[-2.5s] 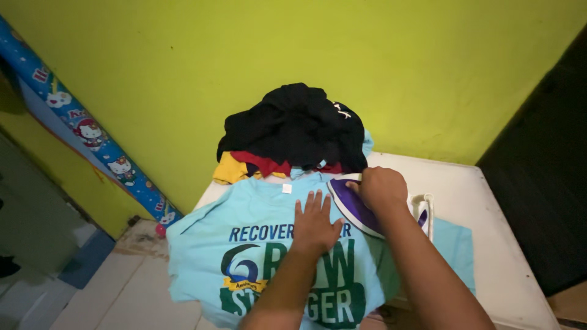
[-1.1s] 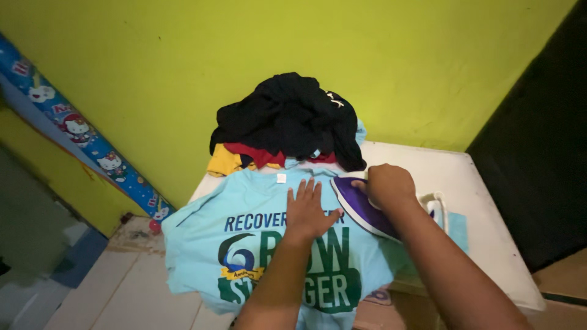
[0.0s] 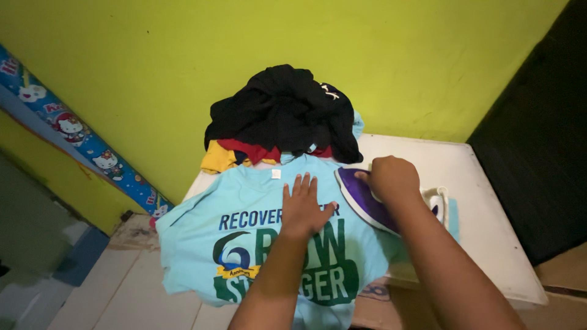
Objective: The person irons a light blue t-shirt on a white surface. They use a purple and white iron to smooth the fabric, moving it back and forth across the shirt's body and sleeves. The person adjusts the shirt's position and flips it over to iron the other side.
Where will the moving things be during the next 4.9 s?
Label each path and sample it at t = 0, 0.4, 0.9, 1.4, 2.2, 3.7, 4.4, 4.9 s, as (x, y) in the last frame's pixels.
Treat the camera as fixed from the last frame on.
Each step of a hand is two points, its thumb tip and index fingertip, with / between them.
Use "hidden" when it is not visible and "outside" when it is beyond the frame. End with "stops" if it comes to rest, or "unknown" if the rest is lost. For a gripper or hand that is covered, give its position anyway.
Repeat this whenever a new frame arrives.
purple and white iron: (382, 200) (393, 226) (380, 213) (360, 191) (422, 220) (336, 225) (332, 236) (326, 224)
left hand: (335, 204)/(312, 176) (332, 204)/(312, 179) (331, 204)/(313, 177) (329, 202)/(312, 177) (339, 206)/(320, 178) (281, 213)/(278, 191) stops
right hand: (355, 176)/(379, 178) (368, 210)/(396, 206) (356, 194)/(382, 192) (334, 170)/(357, 169) (398, 195)/(427, 201) (312, 204)/(341, 203) (304, 215)/(328, 211) (297, 200)/(320, 199)

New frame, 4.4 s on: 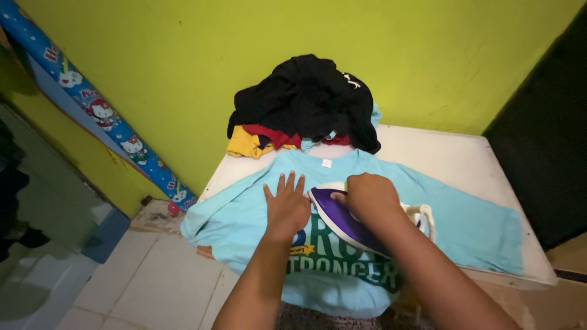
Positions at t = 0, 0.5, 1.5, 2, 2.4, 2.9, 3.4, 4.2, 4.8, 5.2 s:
purple and white iron: (360, 218) (353, 207) (357, 210) (371, 221) (360, 201) (379, 221) (370, 203) (372, 205) (383, 225) (375, 206)
right hand: (333, 198)/(356, 195) (326, 184)/(347, 184) (329, 190)/(352, 189) (346, 202)/(373, 200) (333, 180)/(356, 180) (354, 200)/(381, 198) (342, 183)/(367, 184) (345, 184)/(370, 184) (355, 204)/(382, 203) (345, 183)/(372, 185)

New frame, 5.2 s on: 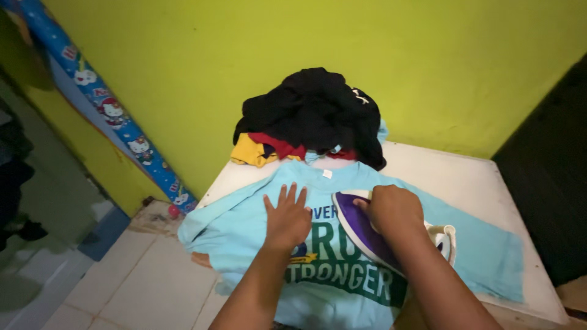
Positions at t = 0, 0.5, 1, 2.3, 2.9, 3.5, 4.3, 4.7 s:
purple and white iron: (383, 229) (391, 251) (391, 224) (398, 230) (480, 263) (479, 264) (446, 235) (363, 231)
light blue printed t-shirt: (324, 244) (324, 244) (324, 244) (324, 244) (395, 270) (392, 267) (391, 260) (395, 251)
left hand: (308, 210)/(304, 189) (309, 210)/(305, 188) (308, 208)/(304, 187) (308, 208)/(303, 186) (299, 201)/(301, 182) (257, 180)/(261, 174) (305, 212)/(309, 194) (302, 210)/(306, 191)
right hand: (354, 203)/(381, 207) (366, 227)/(394, 228) (364, 199)/(389, 205) (372, 203)/(397, 208) (454, 232)/(484, 245) (455, 231)/(485, 243) (418, 209)/(450, 213) (338, 213)/(363, 209)

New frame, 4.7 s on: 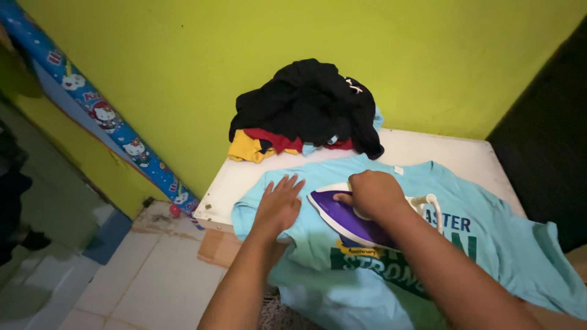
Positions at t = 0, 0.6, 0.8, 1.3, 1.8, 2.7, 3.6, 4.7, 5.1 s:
purple and white iron: (360, 215) (365, 210) (367, 206) (367, 204) (365, 195) (360, 188) (367, 188) (404, 198) (451, 215)
left hand: (299, 201)/(302, 181) (313, 216)/(303, 180) (317, 195)/(302, 168) (312, 190)/(308, 166) (324, 196)/(314, 171) stops
right hand: (335, 200)/(359, 194) (342, 195)/(366, 188) (342, 186)/(365, 182) (341, 185)/(363, 183) (338, 174)/(360, 173) (335, 170)/(358, 168) (342, 168)/(363, 166) (378, 177)/(403, 180) (427, 191)/(456, 201)

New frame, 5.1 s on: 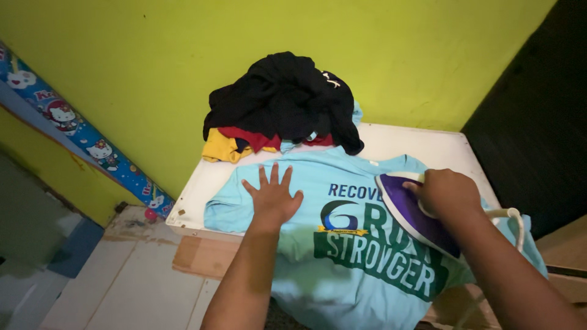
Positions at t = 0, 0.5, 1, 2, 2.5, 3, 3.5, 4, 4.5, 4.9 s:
purple and white iron: (427, 210) (402, 211) (365, 213) (408, 223) (437, 227) (438, 231) (408, 205) (349, 176) (323, 187) (329, 181)
light blue printed t-shirt: (374, 227) (374, 227) (374, 227) (374, 227) (401, 238) (400, 239) (405, 235) stops
left hand: (300, 194)/(288, 167) (293, 189)/(289, 167) (296, 189)/(289, 168) (302, 191)/(294, 168) (274, 189)/(276, 172) (255, 185)/(242, 163) (393, 203)/(400, 197) (367, 174)/(370, 166) (345, 172)/(332, 157) (356, 164)/(340, 154)
right hand: (404, 187)/(431, 195) (375, 193)/(402, 192) (337, 202)/(363, 195) (384, 204)/(411, 203) (414, 207)/(443, 208) (415, 208)/(444, 211) (402, 182)/(424, 171) (372, 154)/(373, 155) (384, 209)/(395, 191) (385, 185)/(384, 169)

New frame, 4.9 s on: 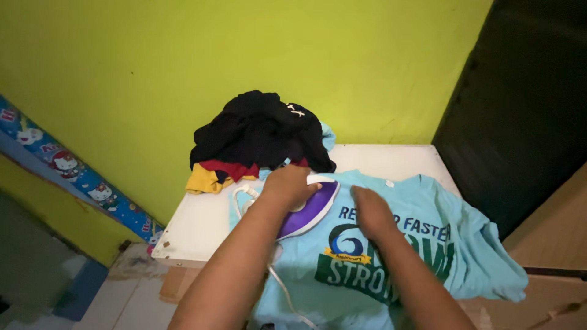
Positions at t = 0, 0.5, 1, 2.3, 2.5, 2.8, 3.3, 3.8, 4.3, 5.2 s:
purple and white iron: (298, 205) (298, 203) (289, 205) (272, 208) (270, 208) (271, 206) (269, 203) (262, 204) (256, 208) (252, 211)
left hand: (320, 187)/(306, 179) (315, 184)/(299, 183) (305, 184)/(291, 184) (287, 183)/(273, 181) (285, 183)/(272, 184) (286, 182)/(272, 182) (285, 179)/(271, 181) (278, 180)/(265, 181) (271, 186)/(257, 185) (268, 187)/(253, 189)
right hand: (357, 204)/(356, 189) (347, 209)/(358, 191) (347, 211)/(359, 191) (310, 204)/(313, 191) (307, 206)/(314, 187) stops

